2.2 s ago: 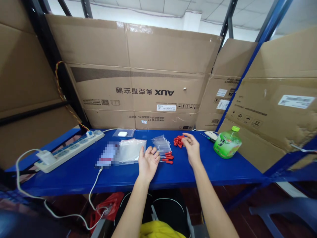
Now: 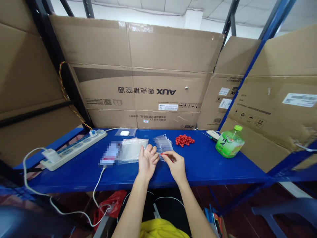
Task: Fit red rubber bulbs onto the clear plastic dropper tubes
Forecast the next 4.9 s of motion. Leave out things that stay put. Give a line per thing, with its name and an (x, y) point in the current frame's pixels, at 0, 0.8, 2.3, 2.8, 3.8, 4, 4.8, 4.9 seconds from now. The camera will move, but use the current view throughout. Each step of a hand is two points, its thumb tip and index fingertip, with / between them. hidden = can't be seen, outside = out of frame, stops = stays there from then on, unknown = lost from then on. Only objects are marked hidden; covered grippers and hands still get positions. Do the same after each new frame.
red rubber bulb: (163, 154) (163, 155) (170, 153) hidden hidden hidden hidden hidden
clear plastic dropper tube: hidden hidden hidden hidden hidden (168, 148) (170, 140) (171, 139)
left hand: (145, 143)/(149, 151) (145, 144)/(147, 152) (148, 145)/(152, 147) (168, 157)/(171, 154) (168, 158)/(170, 156) (168, 159)/(170, 158) (168, 156)/(170, 153) (168, 156)/(170, 153)
right hand: (162, 155)/(162, 155) (162, 157)/(161, 155) (173, 153)/(171, 153) (174, 152)/(172, 149) (171, 151)/(170, 153) (170, 152)/(169, 154) (176, 147)/(175, 147) (177, 147)/(176, 147)

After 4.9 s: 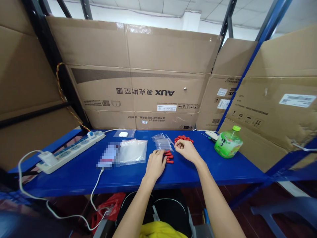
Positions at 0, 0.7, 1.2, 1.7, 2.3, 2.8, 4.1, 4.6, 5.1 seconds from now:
clear plastic dropper tube: (170, 140) (162, 152) (157, 153) (151, 155) (151, 155) (155, 155) stops
red rubber bulb: hidden hidden hidden (184, 138) (177, 145) (165, 156) (164, 158) stops
left hand: (167, 157)/(169, 154) (163, 151)/(163, 147) (149, 146)/(152, 153) (143, 148)/(147, 157) (147, 148)/(147, 158) (150, 148)/(149, 159) (153, 148)/(150, 159) (151, 145)/(152, 156) (147, 147)/(148, 155)
right hand: (176, 148)/(175, 149) (170, 153)/(171, 153) (164, 150)/(165, 151) (183, 139)/(183, 139) (176, 148)/(177, 145) (165, 159)/(166, 157) (163, 161)/(162, 160) (165, 160)/(164, 158) (165, 160)/(164, 158)

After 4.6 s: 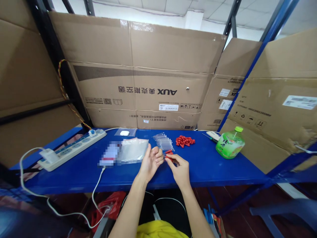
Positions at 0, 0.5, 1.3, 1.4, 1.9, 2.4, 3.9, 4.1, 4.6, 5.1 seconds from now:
left hand: (153, 144)/(154, 155) (149, 146)/(150, 154) (151, 147)/(153, 154) (151, 147)/(153, 154) (151, 147)/(152, 155) (151, 148)/(152, 155) (148, 148)/(150, 156) (150, 149)/(150, 156) stops

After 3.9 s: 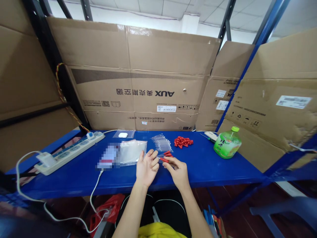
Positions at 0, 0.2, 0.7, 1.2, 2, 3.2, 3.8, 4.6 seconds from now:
red rubber bulb: (165, 160) (164, 160) (164, 161) (163, 161) (163, 161) (168, 153) hidden hidden
clear plastic dropper tube: hidden hidden hidden hidden hidden hidden (170, 145) (154, 152)
left hand: (146, 150)/(148, 157) (148, 150)/(149, 157) (149, 151)/(150, 158) (150, 151)/(151, 158) (147, 150)/(150, 159) (167, 159)/(168, 158) (158, 160)/(167, 154) (151, 147)/(151, 149)
right hand: (164, 163)/(164, 158) (165, 163)/(164, 160) (166, 162)/(165, 162) (165, 163)/(164, 161) (164, 163)/(163, 162) (174, 152)/(172, 151) (176, 148)/(174, 149) (189, 138)/(189, 136)

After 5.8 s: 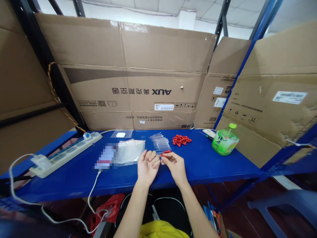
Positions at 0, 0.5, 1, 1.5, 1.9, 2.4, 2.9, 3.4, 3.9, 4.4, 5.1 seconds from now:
clear plastic dropper tube: (153, 155) (155, 156) (155, 156) (154, 158) (154, 158) (151, 158) (151, 158) (151, 159) (152, 158) (157, 149) hidden
red rubber bulb: (163, 155) (164, 156) (165, 156) (163, 158) (163, 159) (159, 160) (159, 160) (159, 161) (161, 159) (168, 149) (168, 152)
left hand: (148, 150)/(146, 161) (150, 150)/(147, 161) (152, 149)/(148, 160) (152, 149)/(149, 159) (144, 148)/(148, 157) (144, 149)/(145, 157) (144, 149)/(145, 157) (147, 149)/(147, 158) (147, 150)/(148, 158) (144, 150)/(146, 149) (165, 156)/(167, 152)
right hand: (162, 158)/(162, 156) (163, 158)/(163, 157) (164, 159)/(164, 158) (162, 161)/(162, 160) (162, 160)/(161, 157) (161, 162)/(160, 161) (161, 163)/(160, 162) (160, 163)/(159, 161) (160, 162)/(159, 159) (169, 149)/(168, 148) (173, 152)/(171, 151)

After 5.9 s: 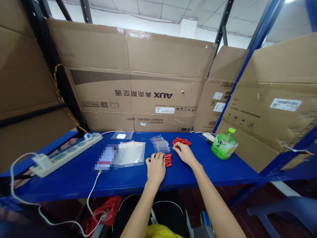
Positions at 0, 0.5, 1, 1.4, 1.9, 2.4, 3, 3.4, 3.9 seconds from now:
clear plastic dropper tube: (169, 146) (162, 152) (151, 158) (149, 160) (152, 158) (156, 156) stops
red rubber bulb: hidden hidden hidden (185, 139) (185, 142) (167, 155) stops
left hand: (164, 158)/(167, 156) (159, 151)/(163, 150) (144, 150)/(152, 157) (145, 151)/(151, 159) (151, 152)/(149, 161) (151, 150)/(150, 160) stops
right hand: (174, 148)/(174, 149) (167, 154)/(167, 156) (189, 137)/(187, 135) (186, 138)/(185, 140) (184, 142)/(185, 142) (167, 158)/(166, 155) stops

